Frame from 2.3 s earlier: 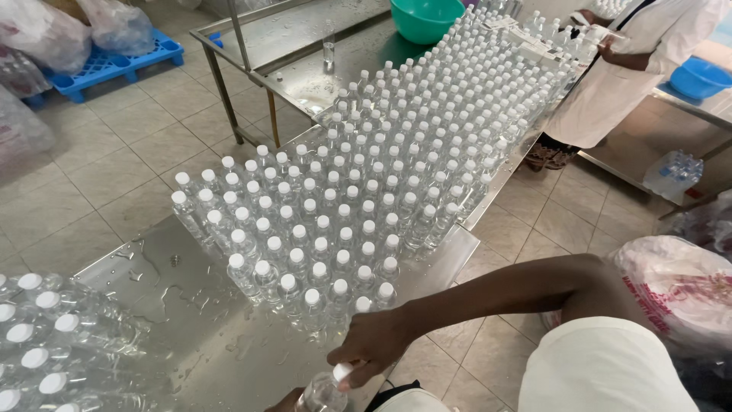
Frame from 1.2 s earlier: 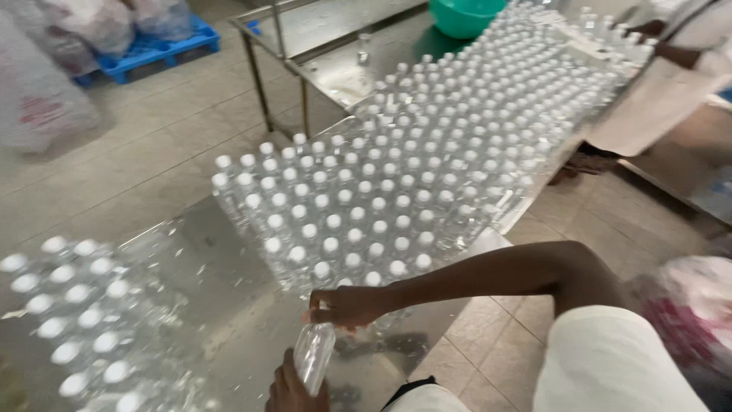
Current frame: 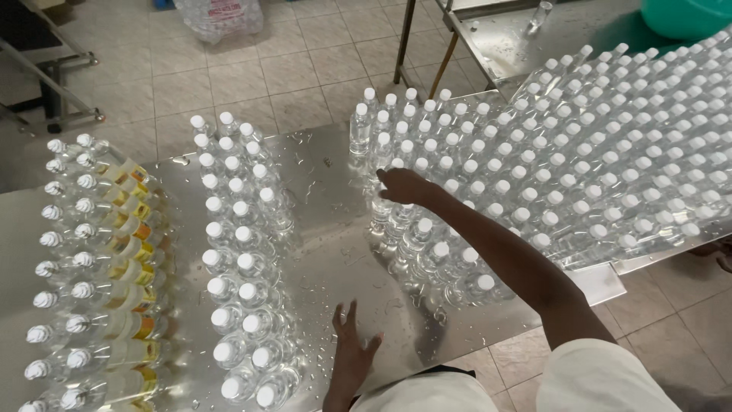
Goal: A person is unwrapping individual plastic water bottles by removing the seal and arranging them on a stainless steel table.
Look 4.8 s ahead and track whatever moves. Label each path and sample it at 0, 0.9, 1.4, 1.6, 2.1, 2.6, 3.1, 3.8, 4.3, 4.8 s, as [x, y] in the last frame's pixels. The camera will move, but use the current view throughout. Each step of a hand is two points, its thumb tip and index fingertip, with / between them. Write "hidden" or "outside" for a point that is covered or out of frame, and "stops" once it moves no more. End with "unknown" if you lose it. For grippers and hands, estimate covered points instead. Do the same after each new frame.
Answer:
clear water bottle with white cap: [381, 200] [404, 300] [415, 348] [410, 323] [406, 329] [364, 290] [282, 235] stops
clear water bottle with white cap: hidden hidden hidden hidden hidden hidden hidden [386, 247] [355, 287] [353, 281]
left hand: [382, 332]/[355, 301] [406, 328]/[395, 283] [417, 372]/[421, 339] [406, 344]/[395, 320] [419, 331]/[416, 291] [382, 310]/[348, 276] [361, 328]/[324, 300] [387, 296]/[351, 262] [370, 305]/[346, 281] [368, 299]/[343, 279]
right hand: [379, 195]/[384, 183] [423, 275]/[447, 289] [448, 368]/[443, 331] [437, 300]/[466, 318] [416, 319]/[420, 320] [364, 269]/[368, 269] [267, 228]/[267, 214] [383, 230]/[381, 216] [412, 228]/[409, 218] [422, 271]/[418, 268]

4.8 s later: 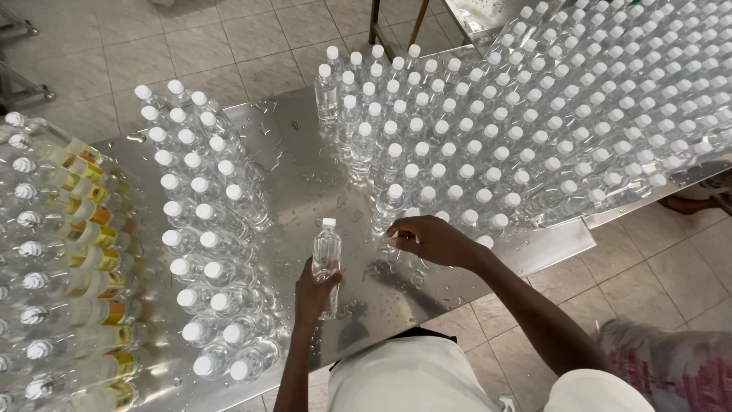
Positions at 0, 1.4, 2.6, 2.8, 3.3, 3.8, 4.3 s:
clear water bottle with white cap: [327, 255] [363, 319] [311, 264] [282, 249] [260, 237] stops
clear water bottle with white cap: hidden hidden hidden hidden hidden [379, 218] [369, 255]
left hand: [342, 272]/[317, 254] [358, 357]/[374, 300] [332, 277]/[290, 260] [319, 277]/[270, 263] [352, 305]/[317, 272] [384, 281]/[359, 244] [379, 275]/[323, 238]
right hand: [392, 242]/[389, 239] [393, 299]/[411, 295] [303, 243]/[303, 236] [268, 243]/[267, 230] [265, 239]/[263, 209] [381, 201]/[378, 193] [368, 243]/[360, 226]

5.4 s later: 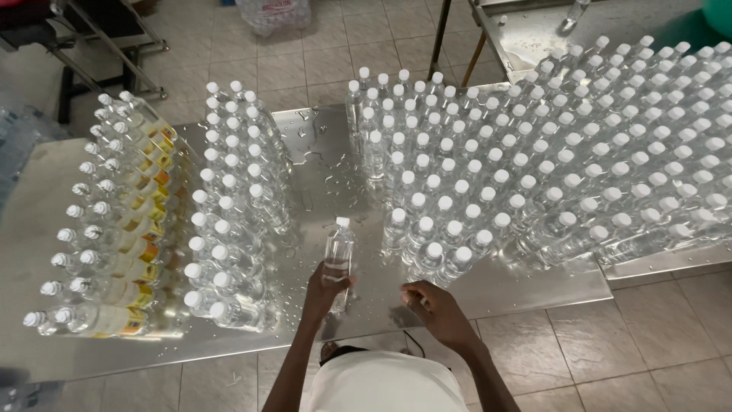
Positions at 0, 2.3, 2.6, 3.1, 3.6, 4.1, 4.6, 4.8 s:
clear water bottle with white cap: [337, 257] [361, 286] [357, 294] [365, 332] [339, 335] [343, 315] [282, 256] [266, 237]
left hand: [351, 279]/[344, 265] [361, 315]/[365, 284] [349, 330]/[359, 276] unknown
right hand: [405, 296]/[398, 290] [402, 277]/[410, 260] [391, 271]/[408, 303] [378, 364]/[378, 328] [349, 343]/[368, 319] [366, 292]/[368, 307] [265, 243]/[276, 233] [250, 226]/[256, 213]

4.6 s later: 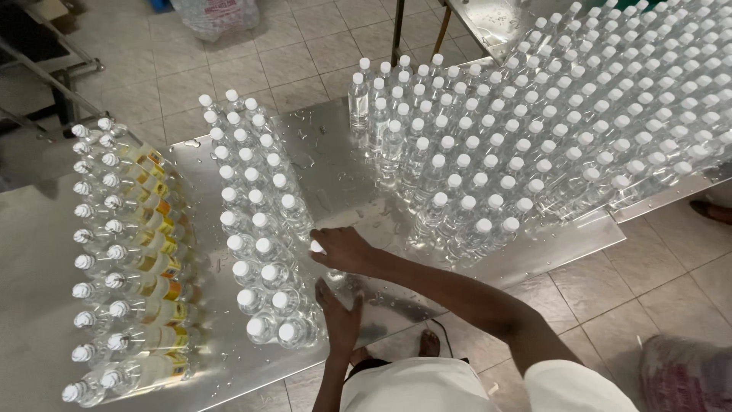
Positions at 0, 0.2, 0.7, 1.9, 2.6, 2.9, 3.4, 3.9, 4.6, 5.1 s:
clear water bottle with white cap: [329, 264] [305, 248] [295, 239] stops
clear water bottle with white cap: hidden hidden hidden [376, 229] [379, 257] [375, 256] [396, 247] [426, 272] [428, 283] [412, 302]
left hand: [361, 293]/[319, 278] [369, 318]/[339, 294] [359, 342]/[348, 320] [399, 225]/[386, 219] [400, 253]/[390, 251] [396, 253]/[382, 248] [432, 267]/[399, 230] [444, 298]/[438, 259] [437, 303]/[431, 274] [412, 327]/[422, 304]
right hand: [310, 254]/[317, 242] [288, 240]/[288, 226] [302, 258]/[301, 196] [534, 258]/[518, 257] [515, 261]/[499, 258] [493, 263]/[476, 261] [476, 247]/[460, 234] [466, 266]/[460, 241] [455, 249]/[462, 268] [430, 269]/[449, 276]

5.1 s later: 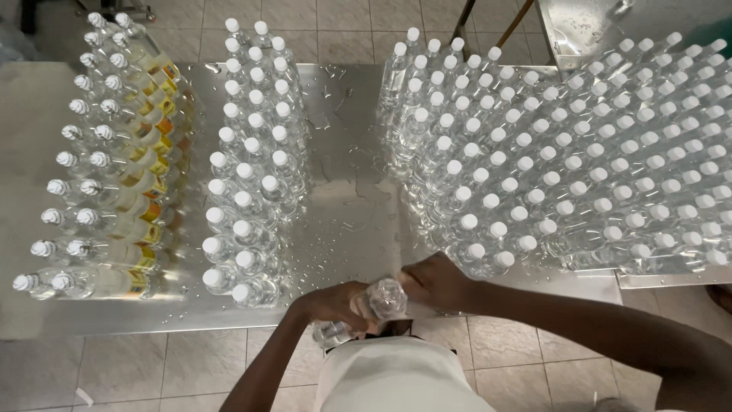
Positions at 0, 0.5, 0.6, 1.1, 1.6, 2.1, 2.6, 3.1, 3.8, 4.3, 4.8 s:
clear water bottle with white cap: [377, 303] [357, 260] [340, 249] [280, 232] stops
clear water bottle with white cap: hidden hidden hidden hidden [441, 221] [389, 249] [382, 280] [364, 304] [354, 287] [292, 264] [285, 254]
left hand: [365, 331]/[385, 310] [357, 275]/[344, 246] [351, 262]/[323, 234] [338, 263]/[311, 236] [384, 265]/[364, 238] [401, 275]/[385, 237] [381, 308]/[382, 265] [361, 336]/[366, 295] [351, 290]/[358, 269] [329, 290]/[309, 281] [374, 329]/[381, 325]
right hand: [403, 279]/[421, 291] [365, 233]/[370, 237] [339, 232]/[345, 224] [276, 221]/[275, 203] [440, 208]/[448, 190] [419, 241]/[412, 224] [409, 290]/[411, 258] [386, 292]/[394, 269] [390, 270]/[402, 293] [284, 261]/[287, 245] [452, 328]/[449, 311]

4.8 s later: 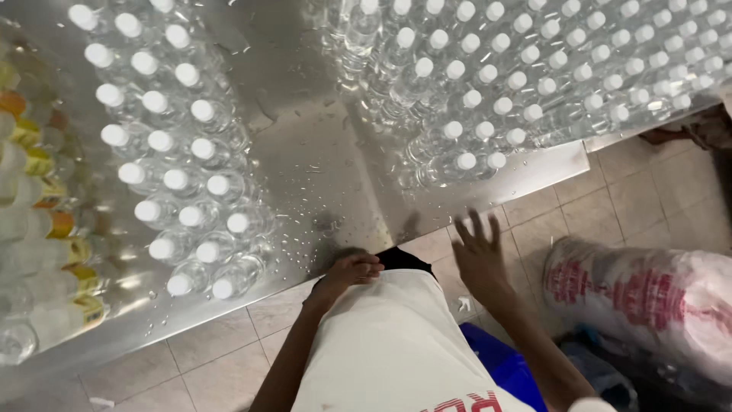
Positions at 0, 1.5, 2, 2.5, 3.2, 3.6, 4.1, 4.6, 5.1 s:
black smartphone: hidden [466, 310] [498, 293] [485, 268] [466, 256] [469, 267] [472, 297] [445, 299] hidden
left hand: [371, 265]/[375, 258] [438, 261]/[437, 261] [469, 235]/[485, 240] [469, 229]/[472, 218] [460, 213]/[458, 207] [460, 228]/[462, 222] [436, 269]/[422, 259] [429, 310]/[422, 311] [402, 259]/[400, 249]
right hand: [449, 244]/[444, 229] [501, 329]/[484, 330] [536, 335]/[512, 319] [526, 316]/[498, 292] [481, 305]/[481, 277] [457, 305]/[489, 279] [471, 319]/[482, 313] [442, 314]/[450, 303] [451, 281]/[450, 277]

